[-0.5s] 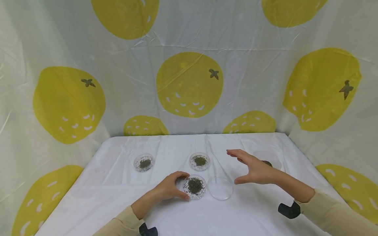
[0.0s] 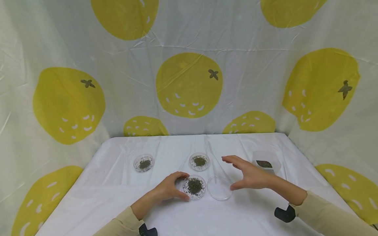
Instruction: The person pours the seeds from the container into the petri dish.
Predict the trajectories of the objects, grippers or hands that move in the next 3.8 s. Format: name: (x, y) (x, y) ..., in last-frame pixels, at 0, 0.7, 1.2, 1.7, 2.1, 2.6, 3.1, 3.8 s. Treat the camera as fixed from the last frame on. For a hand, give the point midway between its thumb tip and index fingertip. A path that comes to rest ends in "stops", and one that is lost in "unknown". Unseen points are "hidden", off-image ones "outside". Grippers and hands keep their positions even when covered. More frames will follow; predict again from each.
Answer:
clear petri dish lid: (220, 188) (220, 188) (220, 188) (219, 188) (218, 184) (206, 180) (197, 181) (195, 186)
right hand: (230, 173) (228, 180) (227, 186) (224, 188) (220, 182) (210, 179) (200, 179) (201, 186)

